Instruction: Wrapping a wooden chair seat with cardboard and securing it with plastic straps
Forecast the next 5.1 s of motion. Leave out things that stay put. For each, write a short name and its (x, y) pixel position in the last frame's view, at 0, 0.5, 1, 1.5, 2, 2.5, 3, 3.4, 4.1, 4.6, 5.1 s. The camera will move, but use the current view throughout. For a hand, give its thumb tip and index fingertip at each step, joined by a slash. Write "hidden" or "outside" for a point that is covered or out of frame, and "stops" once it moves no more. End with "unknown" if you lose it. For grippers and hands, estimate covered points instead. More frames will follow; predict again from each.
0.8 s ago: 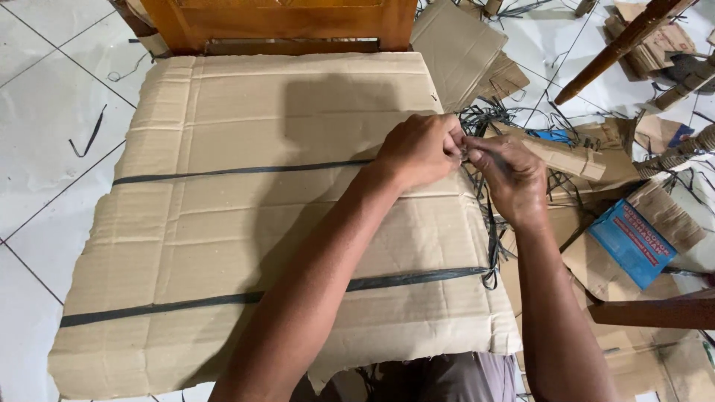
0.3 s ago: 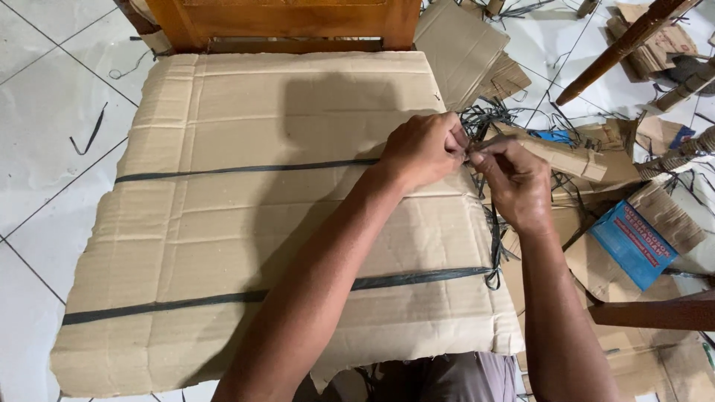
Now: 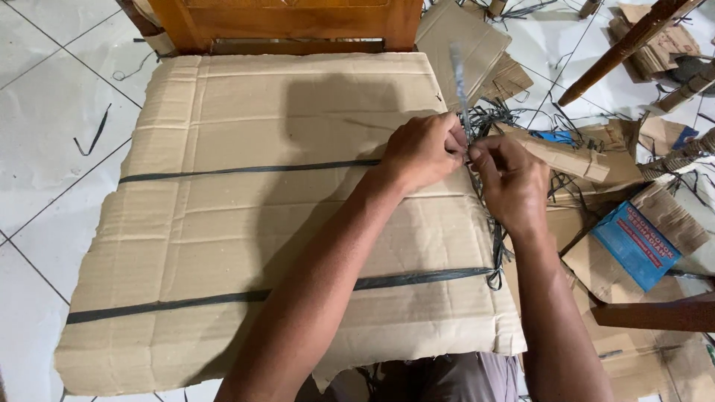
black plastic strap (thin, knotted): (321, 165) (320, 165) (318, 168) (320, 167) (320, 166) (321, 165) (324, 166) (325, 166) (317, 164) (295, 182) (295, 182)
left hand: (455, 158)/(458, 149) (459, 151)/(455, 139) (456, 156)/(461, 157) (459, 161)/(450, 164) (467, 160)/(457, 162) (463, 162)/(454, 167) (484, 161)/(476, 165) (488, 145)/(477, 160) (474, 153)/(463, 165) (463, 261)/(465, 246) (448, 368)/(453, 292)
right hand: (474, 151)/(474, 151) (477, 158)/(475, 164) (478, 162)/(473, 169) (483, 155)/(478, 159) (479, 170)/(478, 176) (519, 145)/(500, 147) (513, 132)/(504, 148) (494, 133)/(485, 137) (504, 162)/(500, 155) (487, 306)/(505, 248) (476, 342)/(489, 273)

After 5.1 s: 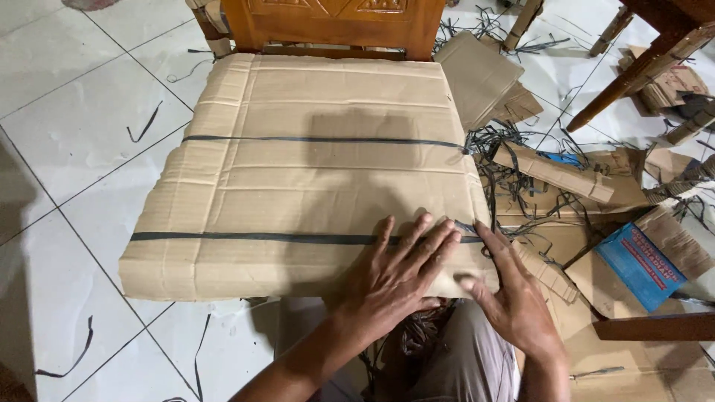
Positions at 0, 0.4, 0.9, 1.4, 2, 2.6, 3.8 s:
left hand: (443, 304)/(450, 233) (442, 246)/(458, 233) (456, 284)/(451, 233) (465, 259)/(469, 231) (468, 262)/(471, 237) (421, 335)/(423, 329) (368, 329)/(381, 337)
right hand: (467, 279)/(481, 228) (462, 285)/(486, 229) (488, 265)/(515, 212) (483, 242)/(494, 223) (497, 245)/(491, 231) (492, 292)/(478, 290) (615, 397)/(609, 386)

